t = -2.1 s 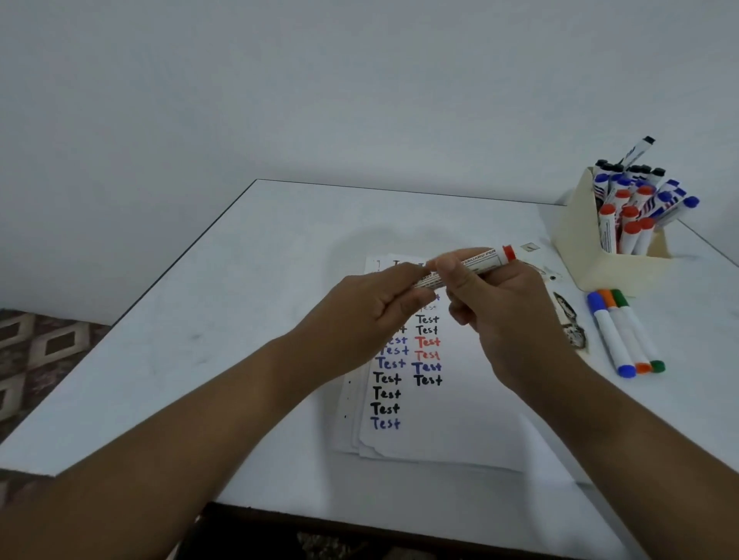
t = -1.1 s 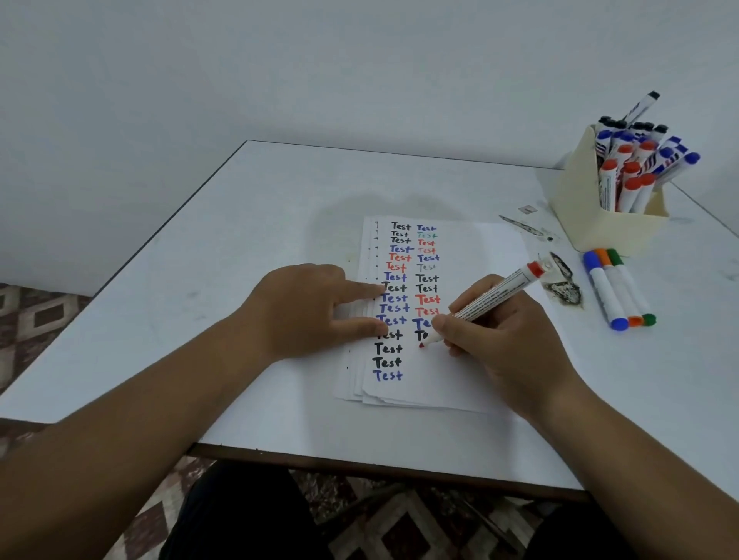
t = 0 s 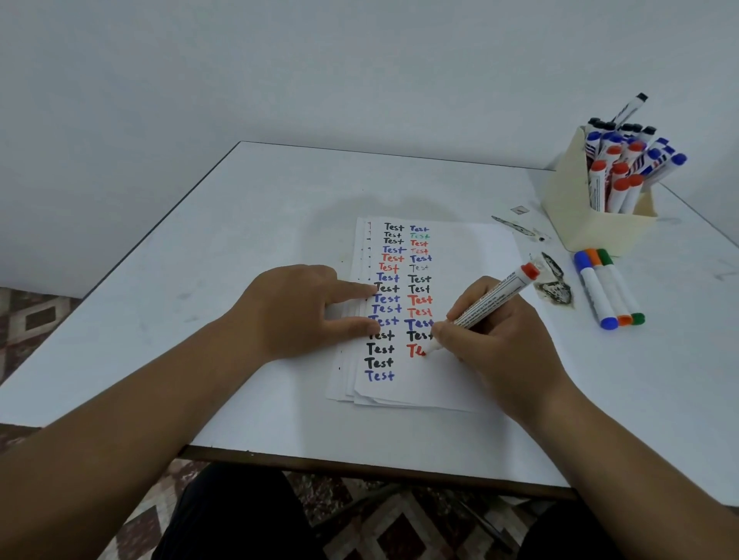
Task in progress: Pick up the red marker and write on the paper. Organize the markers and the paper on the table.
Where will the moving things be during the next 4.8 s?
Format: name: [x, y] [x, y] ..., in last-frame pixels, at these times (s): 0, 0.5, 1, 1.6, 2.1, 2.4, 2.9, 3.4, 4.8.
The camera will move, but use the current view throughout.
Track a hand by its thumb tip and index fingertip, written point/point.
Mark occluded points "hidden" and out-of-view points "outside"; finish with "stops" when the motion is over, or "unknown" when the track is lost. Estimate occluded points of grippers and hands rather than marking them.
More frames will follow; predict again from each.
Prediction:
red whiteboard marker: [485, 306] [492, 304] [502, 300] [510, 295] [479, 299] [465, 304] [476, 297] [518, 239] [662, 189]
red marker cap: hidden hidden hidden [349, 281] [376, 295] [384, 302] [404, 294] [455, 264] hidden
bunch of blue, orange and green markers: [607, 288] [607, 288] [607, 288] [607, 288] [607, 288] [607, 288] [607, 288] hidden [628, 287]
paper stack with two columns of writing: [432, 312] [432, 312] [432, 312] [432, 312] [432, 312] [432, 312] [432, 312] [432, 312] [452, 311]
left hand: [379, 322]/[377, 284] [379, 319]/[378, 282] [379, 321]/[379, 281] [353, 290]/[371, 227] [376, 299]/[403, 235] [392, 304]/[424, 241] [404, 294]/[452, 234] [435, 305]/[430, 241] [560, 279]/[540, 242]
right hand: [434, 325]/[456, 325] [441, 322]/[460, 325] [450, 322]/[466, 323] [475, 293]/[472, 287] [465, 299]/[460, 291] [451, 304]/[451, 295] [461, 296]/[458, 290] [508, 242]/[527, 210] [603, 259]/[637, 226]

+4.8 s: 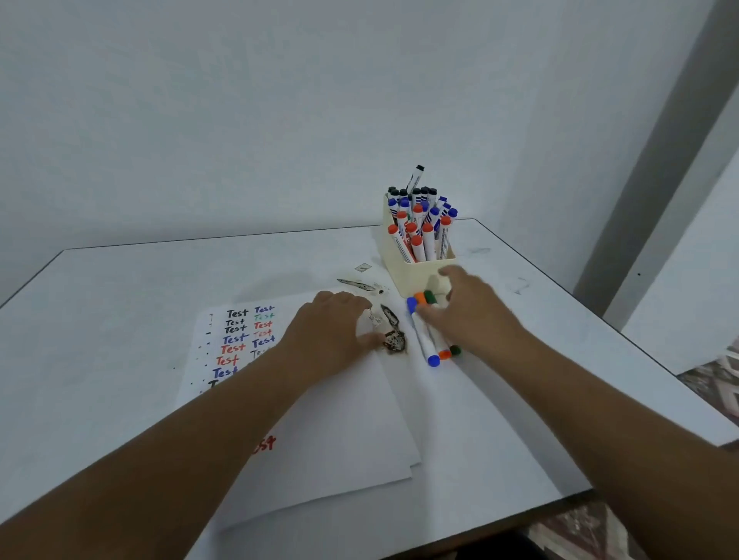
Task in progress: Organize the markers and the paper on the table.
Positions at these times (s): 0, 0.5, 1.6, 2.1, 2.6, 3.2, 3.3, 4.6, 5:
bunch of blue, orange and green markers: [432, 329] [395, 316] [359, 261] [369, 262] [368, 262] [371, 274] stops
paper stack with two columns of writing: [303, 387] [302, 382] [314, 381] [320, 385] [315, 383] [293, 378] [289, 375] [276, 288] [273, 288]
left hand: [388, 332]/[371, 299] [348, 331]/[334, 301] [329, 298]/[307, 281] [327, 301]/[308, 284] [293, 328]/[277, 294] [249, 522]/[259, 401] [243, 509]/[252, 403] [246, 327]/[198, 288] [237, 410]/[211, 310]
right hand: [417, 305]/[438, 270] [387, 336]/[380, 305] [354, 271]/[361, 254] [350, 274]/[359, 262] [333, 291]/[343, 267] [329, 494]/[295, 426] [324, 481]/[292, 426] [298, 341]/[322, 288] [310, 414]/[307, 320]

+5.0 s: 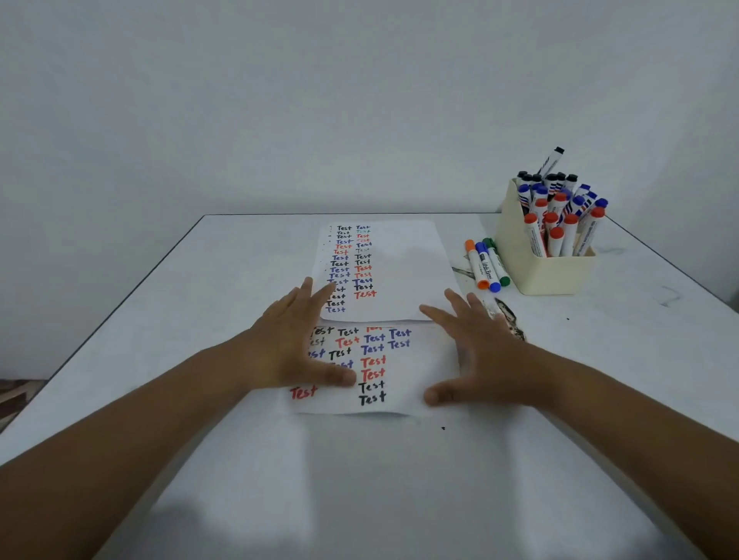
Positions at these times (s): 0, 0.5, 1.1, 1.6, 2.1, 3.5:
paper stack with two columns of writing: [386, 268] [382, 252] [377, 245] [375, 245] [375, 243] [379, 258]
paper sheet with four columns of writing: [375, 358] [383, 322] [381, 306] [377, 300] [371, 290] [378, 208]
left hand: [356, 381]/[332, 282] [364, 332]/[335, 269] [364, 293]/[337, 247] [359, 300]/[334, 248] [359, 284]/[341, 252] [355, 300]/[347, 283]
right hand: [426, 399]/[422, 304] [423, 346]/[419, 282] [407, 306]/[410, 263] [396, 300]/[405, 264] [387, 286]/[395, 262] [406, 302]/[406, 281]

